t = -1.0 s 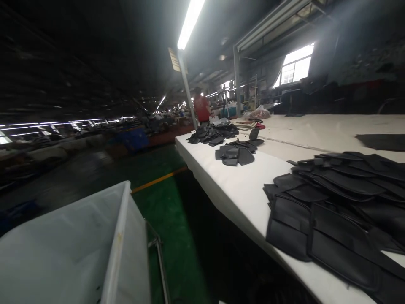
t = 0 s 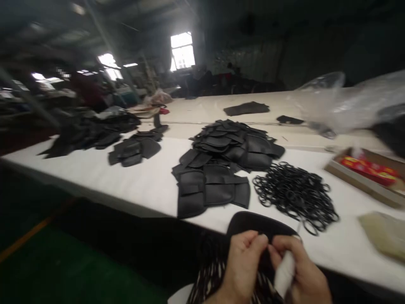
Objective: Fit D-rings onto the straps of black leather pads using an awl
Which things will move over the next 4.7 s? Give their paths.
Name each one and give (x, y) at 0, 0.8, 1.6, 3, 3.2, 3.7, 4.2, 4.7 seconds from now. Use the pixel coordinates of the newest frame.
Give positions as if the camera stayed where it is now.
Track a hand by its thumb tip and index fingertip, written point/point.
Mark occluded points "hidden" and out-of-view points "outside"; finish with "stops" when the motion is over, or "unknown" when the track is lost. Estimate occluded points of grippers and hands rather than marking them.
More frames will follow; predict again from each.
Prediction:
awl with white wrapped handle: hidden (302, 279) (297, 277) (291, 270) (292, 271) outside outside outside
black leather pad with strap: (261, 236) (265, 231) (266, 229) (268, 217) (268, 217) (270, 217) (274, 210) (273, 208)
black D-ring: hidden (267, 250) (267, 249) (269, 235) (269, 235) (270, 236) (275, 226) (274, 223)
left hand: (269, 236)/(267, 251) (271, 228)/(276, 241) (271, 227)/(271, 236) (268, 217)/(264, 221) (269, 217)/(265, 222) (270, 216)/(272, 223) (275, 213)/(279, 211) (275, 212)/(276, 209)

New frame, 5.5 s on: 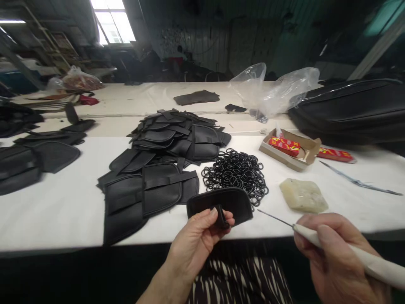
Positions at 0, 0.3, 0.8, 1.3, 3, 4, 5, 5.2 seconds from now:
awl with white wrapped handle: (335, 248) (287, 242) (271, 240) (309, 236) hidden (292, 250) (272, 214) (260, 212)
black leather pad with strap: (220, 210) (218, 210) (218, 210) (219, 213) (125, 201) hidden hidden hidden
black leather pad with strap: (162, 187) (162, 187) (162, 187) (162, 187) (162, 187) (162, 189) (221, 231) (221, 231)
left hand: (218, 211)/(224, 212) (219, 211)/(227, 214) (220, 212)/(228, 215) (218, 212)/(223, 220) (120, 198)/(132, 199) (183, 185)/(186, 179) (217, 197)/(215, 207) (217, 199)/(218, 208)
right hand: (311, 222)/(306, 232) (260, 218)/(257, 227) (249, 220)/(246, 231) (271, 216)/(274, 232) unknown

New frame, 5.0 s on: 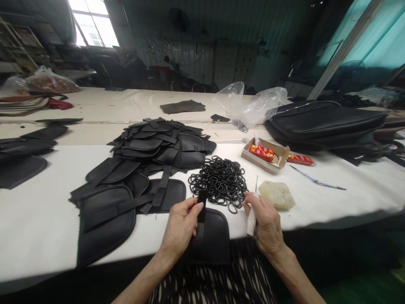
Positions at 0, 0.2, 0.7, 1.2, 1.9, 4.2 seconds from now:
awl with white wrapped handle: (252, 215) (242, 214) (242, 208) (226, 198) (224, 201) (228, 226)
black leather pad with strap: (208, 236) (207, 235) (207, 238) (201, 243) (194, 249) (202, 245)
black D-ring: (232, 208) (232, 207) (232, 207) (206, 197) (209, 210) (211, 206)
left hand: (204, 203)/(202, 213) (204, 205)/(204, 214) (203, 205)/(206, 207) (203, 208)/(208, 213) (203, 214)/(210, 223) (179, 226)/(182, 239)
right hand: (245, 203)/(242, 203) (238, 201)/(233, 204) (237, 199)/(232, 201) (212, 193)/(211, 193) (214, 202)/(213, 205) (215, 217)/(215, 218)

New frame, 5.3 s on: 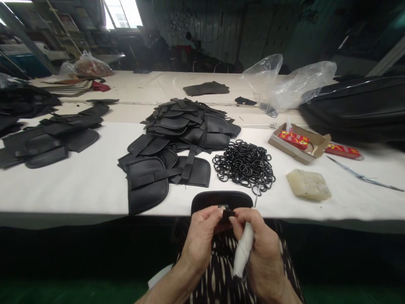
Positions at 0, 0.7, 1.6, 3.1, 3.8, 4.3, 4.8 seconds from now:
awl with white wrapped handle: (246, 241) (240, 237) (239, 236) (281, 256) (259, 258) (245, 250) (271, 268)
left hand: (227, 207)/(232, 219) (222, 214)/(228, 224) (223, 211)/(225, 226) (223, 210)/(229, 213) (224, 208)/(230, 212) (221, 206)/(224, 215) (219, 207)/(225, 216)
right hand: (236, 223)/(231, 223) (231, 221)/(231, 226) (230, 222)/(229, 224) (257, 230)/(248, 227) (238, 234)/(233, 235) (239, 247)/(230, 254) (261, 255)/(251, 257)

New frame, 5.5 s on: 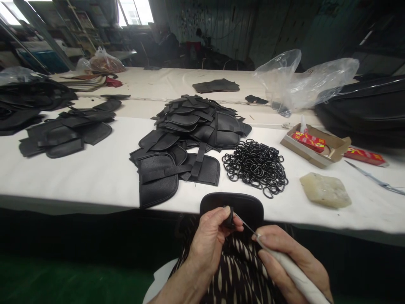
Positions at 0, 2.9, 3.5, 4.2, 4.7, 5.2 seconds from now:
awl with white wrapped handle: (286, 264) (306, 261) (272, 213) (281, 209) (254, 200) (245, 213)
black leather pad with strap: (158, 178) (156, 180) (231, 211) (236, 216) (232, 218) (230, 217)
black D-ring: hidden (272, 192) (272, 189) (272, 189) (246, 182) (238, 189)
left hand: (229, 207)/(238, 218) (177, 170)/(178, 169) (236, 181)/(225, 181) (241, 187)/(244, 186) (241, 188)/(247, 194) (238, 191)/(240, 178)
right hand: (263, 253)/(261, 247) (280, 241)/(273, 234) (275, 199)/(265, 197) (278, 197)/(269, 194) (252, 187)/(244, 188) (242, 197)/(235, 199)

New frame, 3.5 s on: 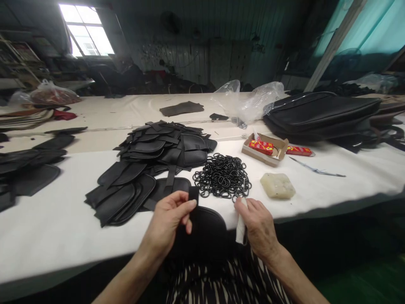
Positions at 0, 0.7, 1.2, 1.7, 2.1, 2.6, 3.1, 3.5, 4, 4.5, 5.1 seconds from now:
awl with white wrapped handle: (241, 222) (246, 216) (220, 216) (215, 231) (226, 223) (231, 210) (205, 268) (218, 273) (213, 255) (217, 251) (215, 251)
black leather pad with strap: (199, 234) (211, 236) (206, 239) (204, 239) (208, 238) (211, 238) (199, 229) (199, 231) stops
black D-ring: (235, 199) (233, 200) (208, 200) (202, 209) (207, 210) (204, 211) hidden hidden hidden hidden hidden
left hand: (200, 202)/(191, 204) (211, 204)/(215, 202) (211, 205)/(217, 210) (208, 209)/(209, 195) (209, 209)/(212, 204) (206, 211)/(205, 207) (199, 215)/(205, 227) (203, 222)/(208, 231) (194, 225)/(206, 232) (204, 228)/(214, 232) (203, 226)/(211, 241)
right hand: (241, 207)/(234, 207) (242, 205)/(234, 204) (217, 203)/(212, 206) (210, 215)/(206, 218) (218, 208)/(216, 207) (214, 201)/(220, 202) (199, 255)/(192, 270) (209, 252)/(200, 264) (206, 238)/(205, 243) (207, 235)/(209, 240) (208, 235)/(208, 242)

